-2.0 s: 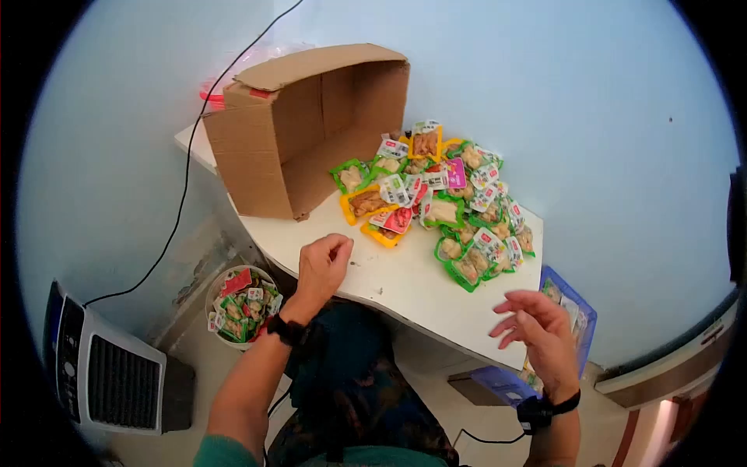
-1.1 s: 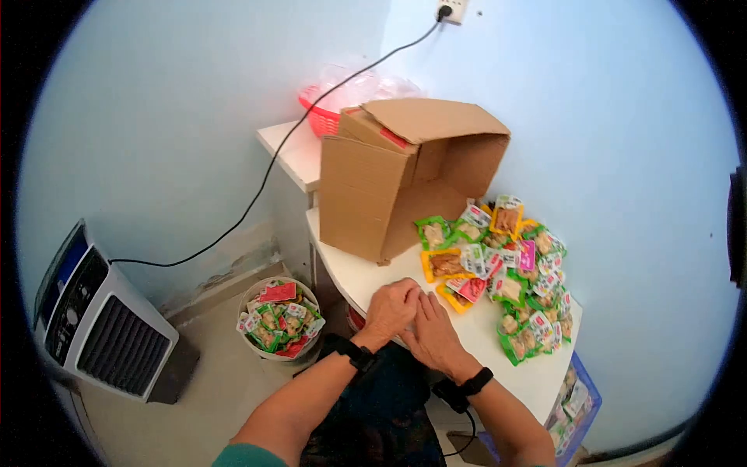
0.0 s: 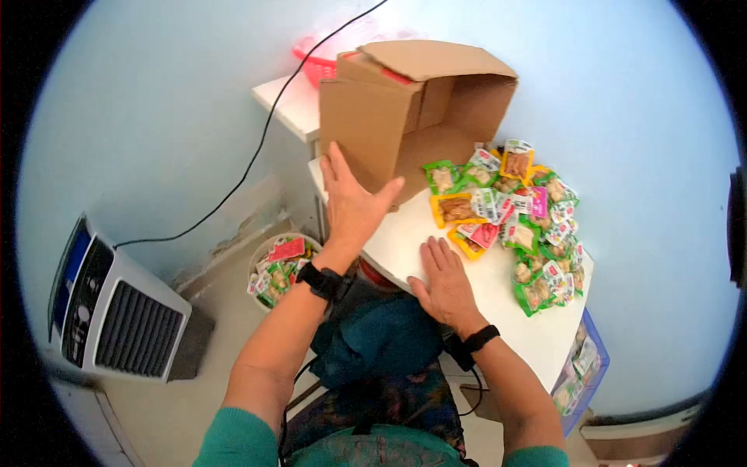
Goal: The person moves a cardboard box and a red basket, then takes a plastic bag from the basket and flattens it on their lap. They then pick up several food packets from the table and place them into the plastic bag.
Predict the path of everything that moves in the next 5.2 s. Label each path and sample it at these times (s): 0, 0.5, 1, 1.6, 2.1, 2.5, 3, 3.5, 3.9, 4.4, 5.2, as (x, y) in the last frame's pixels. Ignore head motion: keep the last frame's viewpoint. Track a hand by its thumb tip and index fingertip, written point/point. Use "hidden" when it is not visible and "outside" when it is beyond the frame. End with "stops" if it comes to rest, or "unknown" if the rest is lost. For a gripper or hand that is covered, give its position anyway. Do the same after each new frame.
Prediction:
brown cardboard box: (411, 119) (426, 115) (425, 109) (435, 108) (393, 64) (317, 112) (226, 249) (240, 322) (246, 364) (240, 395) (246, 389)
left hand: (395, 184)/(331, 146) (409, 150)/(361, 129) (375, 164)/(350, 134) (357, 183)/(324, 149) (340, 180)/(317, 166) (230, 267)/(235, 250) (180, 344)/(178, 323) (185, 377)/(184, 366) (209, 414)/(209, 414) (202, 441)/(202, 441) (233, 429)/(229, 428)
right hand: (413, 280)/(429, 246) (416, 280)/(435, 248) (417, 282)/(433, 252) (418, 280)/(436, 251) (416, 279)/(434, 249) (406, 293)/(435, 248) (412, 296)/(429, 248) (414, 295)/(429, 246) (415, 294)/(427, 245) (420, 289)/(423, 244) (421, 291)/(420, 244)

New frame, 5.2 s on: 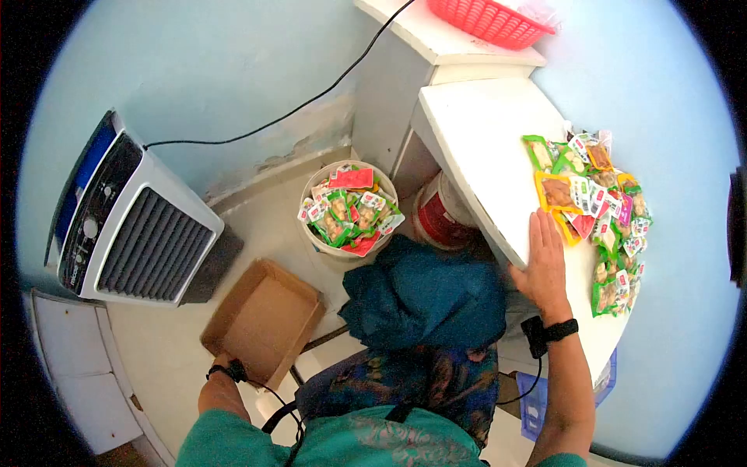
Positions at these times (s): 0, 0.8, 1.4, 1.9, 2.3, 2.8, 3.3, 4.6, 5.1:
brown cardboard box: (264, 323) (299, 325) stops
red plastic basket: (487, 19) (487, 19) (496, 14) (537, 48) (584, 106) (566, 129) (565, 129) (592, 141) (592, 141)
bunch of clear zip bags: outside outside outside (556, 23) (608, 86) (590, 115) (583, 114) (577, 108) (575, 91)
left hand: (241, 366)/(236, 364) (453, 74)/(440, 76) (497, 16)/outside (514, 27)/(509, 29) (554, 88)/(546, 86) (547, 139)/(543, 133) (539, 128)/(531, 126) (568, 132)/(575, 122) (555, 55)/(553, 49)

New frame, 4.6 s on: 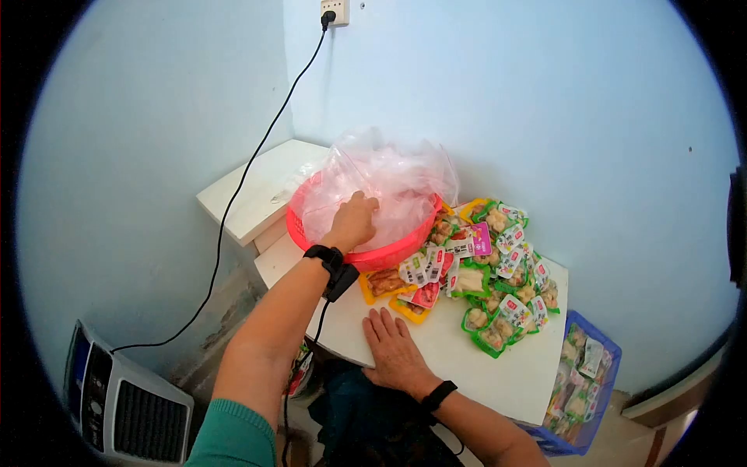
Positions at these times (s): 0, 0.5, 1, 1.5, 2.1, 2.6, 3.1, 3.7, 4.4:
red plastic basket: (364, 222) (364, 222) (364, 222) (364, 222) (365, 225) (332, 218) (333, 222) (315, 206) (315, 206)
bunch of clear zip bags: (364, 201) (342, 196) (335, 192) (280, 248) (203, 271) (205, 279) (287, 214) (320, 200) (324, 196)
left hand: (370, 226)/(374, 210) (311, 180)/(304, 177) (306, 174)/(306, 160) (243, 266)/(257, 245) (159, 308)/(181, 283) (181, 326)/(199, 304) (248, 227)/(248, 208) (343, 241)/(336, 239) (355, 222)/(357, 201)

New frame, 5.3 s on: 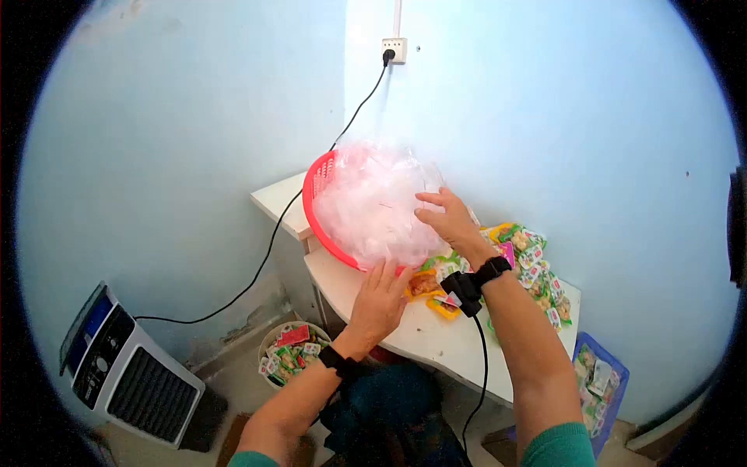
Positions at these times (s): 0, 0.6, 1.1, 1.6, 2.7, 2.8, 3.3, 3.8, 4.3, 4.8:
clear plastic bag: (411, 187) (445, 159) (491, 338) (437, 426) (415, 449) (417, 448) (415, 447) (416, 446) (417, 444) (417, 451)
left hand: (403, 299)/(408, 270) (413, 288)/(401, 264) (404, 311)/(424, 319) (386, 397)/(390, 401) (376, 395)/(375, 401) (377, 396)/(376, 403) (365, 401)/(365, 402) (376, 449)/(360, 462) outside (372, 435)/(358, 436)
right hand: (419, 210)/(426, 198) (495, 180)/(502, 167) (538, 343)/(542, 328) (475, 419)/(481, 412) (464, 431)/(466, 429) (465, 429)/(467, 428) (468, 431)/(470, 430) (477, 444)/(479, 439) (470, 454)/(473, 455) (464, 454)/(468, 431)

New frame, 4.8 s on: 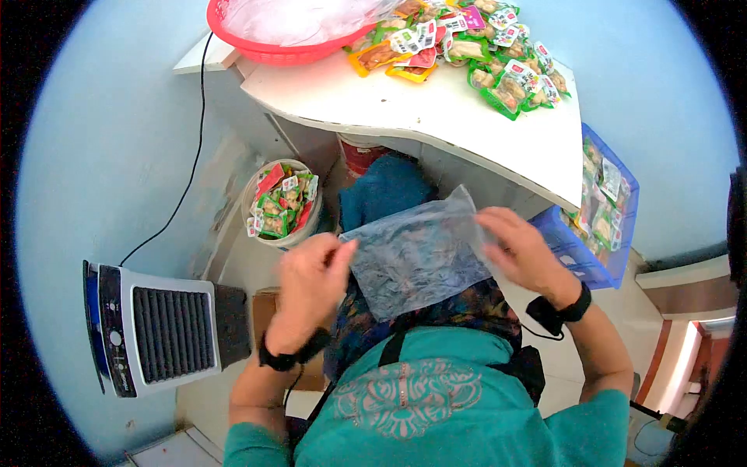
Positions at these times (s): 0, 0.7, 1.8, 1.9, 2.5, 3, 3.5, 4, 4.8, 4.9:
clear plastic bag: hidden hidden hidden hidden outside outside (408, 65) (448, 103) (518, 115) (518, 113)
crumpled clear plastic bag: hidden hidden hidden hidden hidden hidden (401, 14) (400, 60) (438, 62) (447, 60)
left hand: (355, 246)/(341, 255) (432, 277)/(405, 222) (358, 151)/(347, 107) (340, 105)/(324, 62) (307, 27)/(303, 27) (339, 29)/(333, 22) (448, 120)/(448, 106) (482, 165)/(489, 137) (409, 89)/(403, 67) (410, 86)/(407, 63)
right hand: (483, 255)/(481, 220) (439, 273)/(431, 215) (475, 242)/(466, 205) (478, 240)/(471, 206) (490, 228)/(484, 203) (489, 207)/(484, 186) (489, 161)/(482, 139) (486, 129)/(464, 123) (553, 128)/(531, 118) (559, 130)/(540, 120)

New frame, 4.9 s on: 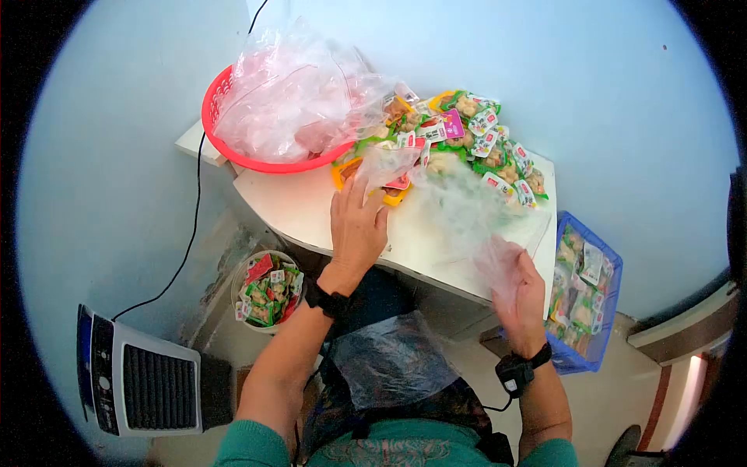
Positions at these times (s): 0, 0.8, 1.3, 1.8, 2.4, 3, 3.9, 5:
clear plastic bag: (484, 239) (451, 297) (409, 340) (393, 351) (394, 352) (396, 364) (387, 361) (373, 361)
crumpled clear plastic bag: (420, 184) (424, 201) stops
left hand: (383, 214)/(380, 192) (389, 303)/(395, 291) (325, 350)/(341, 356) (304, 325)/(321, 333) (346, 376)/(343, 373) (341, 369)/(345, 369) (337, 367)/(339, 370) (349, 372)/(348, 362)
right hand: (524, 253)/(506, 246) (501, 292)/(480, 296) (475, 313)/(458, 320) (454, 330)/(442, 339) (454, 328)/(442, 335) (450, 333)/(443, 345) (436, 347)/(436, 327) (390, 379)/(389, 328)

